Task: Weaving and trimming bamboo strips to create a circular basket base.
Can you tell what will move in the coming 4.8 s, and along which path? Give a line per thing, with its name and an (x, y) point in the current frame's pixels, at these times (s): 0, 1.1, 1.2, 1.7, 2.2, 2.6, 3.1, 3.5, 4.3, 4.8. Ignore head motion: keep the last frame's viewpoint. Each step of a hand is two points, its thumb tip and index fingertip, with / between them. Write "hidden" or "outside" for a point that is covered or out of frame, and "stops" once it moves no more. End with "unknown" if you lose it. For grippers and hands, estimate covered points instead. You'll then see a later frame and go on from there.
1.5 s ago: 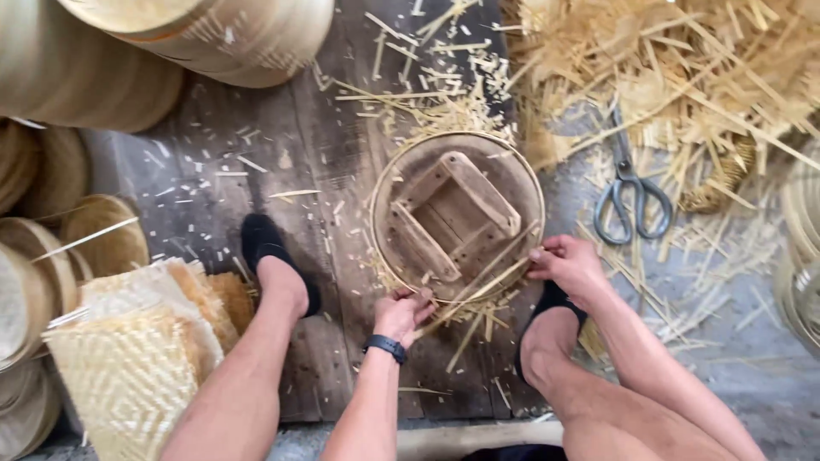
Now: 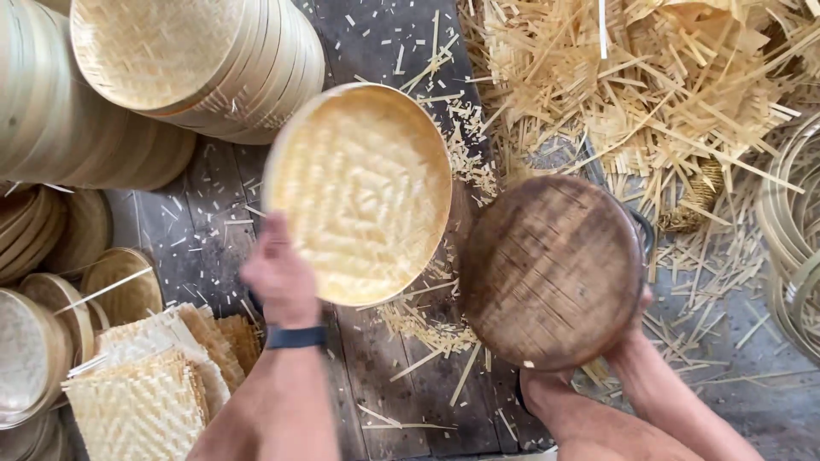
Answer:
round woven bamboo tray: (359, 195) (432, 218) (457, 210) (135, 4) (129, 24) (132, 61) stops
round wooden stool mold: (551, 271) (424, 320) (414, 304) (420, 262) stops
woven bamboo mat (basket base): hidden hidden hidden hidden hidden hidden hidden hidden (190, 346) outside
square woven bamboo mat: hidden hidden hidden hidden hidden hidden hidden hidden (210, 307) (122, 385)
left hand: (273, 217)/(306, 235) (484, 311)/(490, 275) (456, 312)/(464, 275) (191, 110)/(211, 93) (186, 97)/(195, 79) (175, 195)/(139, 151) (229, 404)/(174, 406) (174, 418)/(160, 418) (156, 351)/(152, 347) outside
right hand: (622, 260)/(571, 236) (536, 288)/(518, 290) (540, 287)/(523, 291) (541, 292)/(528, 299) (542, 295)/(532, 293) (549, 283)/(537, 288) (478, 310)/(480, 331) (496, 296)/(494, 312) (507, 291)/(499, 305) (520, 286)/(511, 295)

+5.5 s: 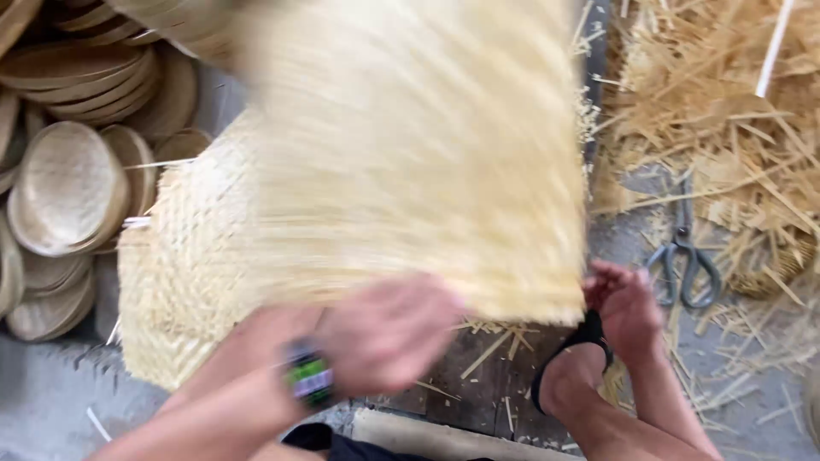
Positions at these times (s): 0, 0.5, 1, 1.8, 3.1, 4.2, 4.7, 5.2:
woven bamboo mat (basket base): (416, 160) (518, 226) (516, 231) (511, 223) (511, 235) stops
bamboo hoop: hidden hidden hidden hidden outside (531, 217) (521, 259) (515, 230)
left hand: (426, 324)/(444, 303) (440, 228)/(413, 220) (443, 242)/(424, 247) (438, 241)/(428, 237) (448, 230)/(407, 197) (415, 199)/(428, 208) (414, 219)/(432, 217) (433, 239)/(425, 223)
right hand: (632, 268)/(594, 267) (591, 255)/(595, 249) (520, 274)/(529, 229) (511, 278)/(515, 233) outside (656, 222)/(659, 184) (604, 231)/(594, 199) (605, 229)/(610, 203)

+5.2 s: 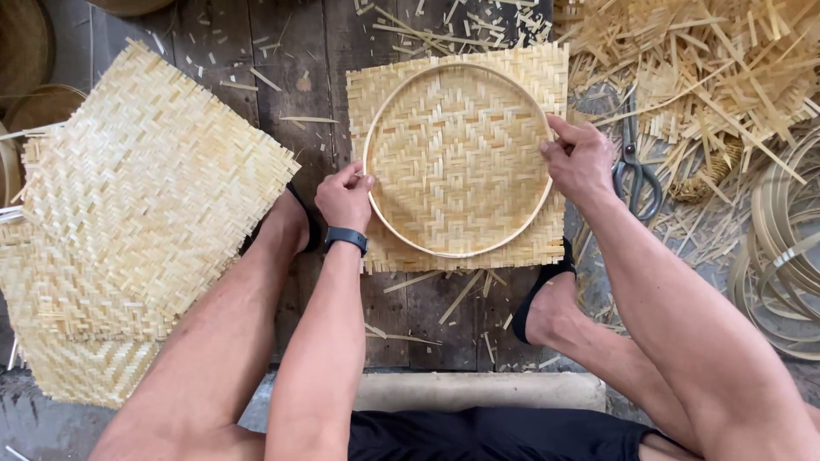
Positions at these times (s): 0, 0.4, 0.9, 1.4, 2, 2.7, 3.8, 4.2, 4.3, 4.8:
woven bamboo mat (basket base): (459, 159) (459, 159) (459, 159) (459, 159) (476, 132) (465, 169) (460, 191) (437, 196) (438, 184) (447, 182)
bamboo hoop: (459, 159) (457, 158) (464, 162) (456, 173) (476, 139) (464, 174) (462, 192) (437, 198) (438, 184) (446, 185)
left hand: (370, 181)/(358, 163) (369, 175)/(362, 163) (374, 181)/(365, 168) (369, 187)/(364, 182) (461, 60)/(462, 54) (449, 82)/(438, 102) (372, 129)/(376, 163) (346, 152)/(333, 147) (353, 158)/(336, 154) (345, 169)/(355, 173)
right hand: (548, 146)/(551, 118) (544, 152)/(552, 140) (550, 157)/(561, 145) (548, 159)/(555, 148) (435, 233)/(423, 198) (486, 72)/(491, 65) (390, 103)/(425, 121) (590, 144)/(601, 149) (637, 181)/(655, 195) (543, 163)/(523, 175)

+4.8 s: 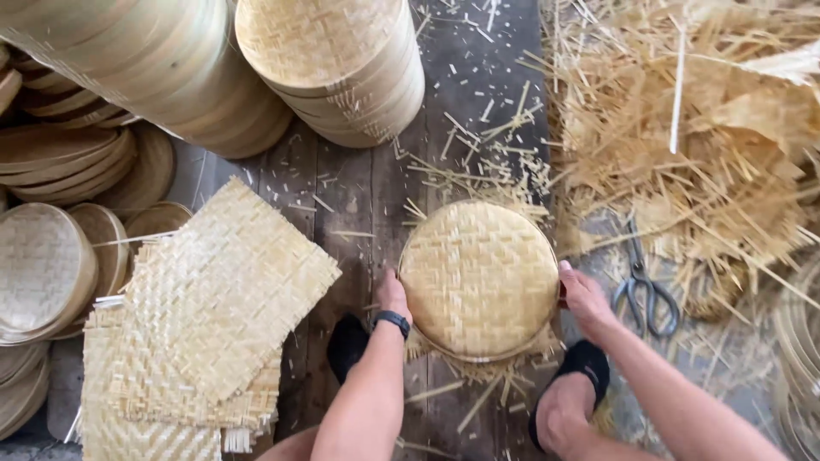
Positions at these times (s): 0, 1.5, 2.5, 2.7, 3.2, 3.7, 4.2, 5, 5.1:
round wooden stool mold: hidden (496, 258) (498, 268) (501, 268) (500, 276) (496, 277) stops
woven bamboo mat (basket base): (478, 279) (502, 258) (502, 267) (503, 267) (501, 277) (497, 278) stops
bamboo hoop: (478, 282) (496, 258) (498, 268) (501, 268) (500, 276) (496, 277) stops
large metal scissors: (639, 282) (637, 305) (593, 273) (589, 260) (569, 251) (568, 239) stops
left hand: (390, 264)/(399, 267) (549, 306)/(493, 223) (545, 292)/(507, 235) (547, 299)/(512, 239) (534, 317)/(522, 250) (506, 332)/(525, 269) (536, 289)/(489, 253) (529, 321)/(507, 262) (520, 326)/(506, 266)
right hand: (565, 267)/(549, 277) (624, 343)/(638, 335) (602, 283)/(617, 284) (591, 269)/(617, 266) (578, 266)/(609, 252) (584, 261)/(601, 251) (583, 261)/(600, 251) (570, 263)/(598, 245) (584, 264)/(602, 256)

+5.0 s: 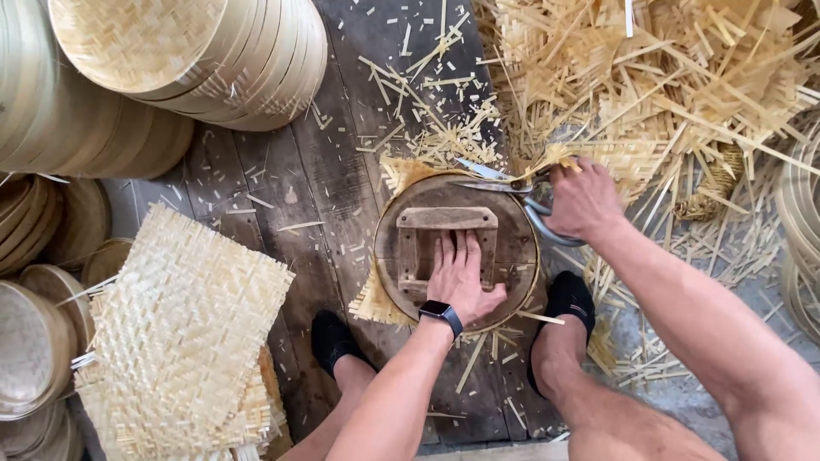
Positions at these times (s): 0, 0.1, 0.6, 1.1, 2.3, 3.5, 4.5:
round wooden stool mold: (457, 252) (455, 250) (449, 254) (445, 251) (442, 246) (449, 251) (452, 250)
bamboo hoop: (457, 252) (455, 250) (449, 254) (445, 251) (442, 246) (449, 251) (452, 250)
large metal scissors: (523, 188) (528, 187) (542, 196) (534, 199) (545, 198) (539, 192) (647, 164)
left hand: (502, 287)/(466, 227) (494, 295)/(467, 232) (469, 305)/(469, 242) (503, 251)/(436, 211) (505, 243)/(444, 220) (484, 315)/(472, 246) (473, 188)/(467, 184)
right hand: (541, 207)/(570, 176) (558, 203)/(578, 188) (568, 206)/(578, 187) (566, 207)/(572, 188) (560, 210)/(580, 195) (576, 205)/(583, 189) (596, 227)/(616, 213)

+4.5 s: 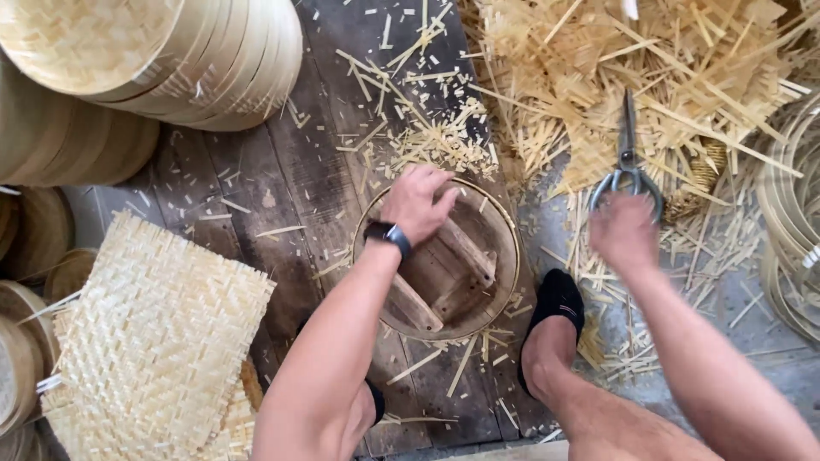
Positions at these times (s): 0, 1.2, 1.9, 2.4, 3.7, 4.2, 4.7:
round wooden stool mold: (437, 259) (435, 263) (442, 239) (437, 241) (484, 242) hidden hidden
woven bamboo mat (basket base): hidden hidden hidden hidden (366, 224) (422, 236) (448, 236)
bamboo hoop: (437, 259) (435, 263) (440, 242) (436, 244) (366, 224) (422, 236) (448, 236)
left hand: (455, 195)/(450, 191) (380, 216)/(372, 213) (389, 299)/(384, 295) (414, 315)/(405, 312) (240, 220)/(276, 222) (423, 240)/(387, 213) (477, 342)/(485, 306)
right hand: (579, 230)/(599, 215) (508, 282)/(511, 277) (512, 267)/(517, 253) (506, 277)/(518, 267) (543, 242)/(496, 253) (512, 290)/(514, 294) (536, 213)/(568, 179)

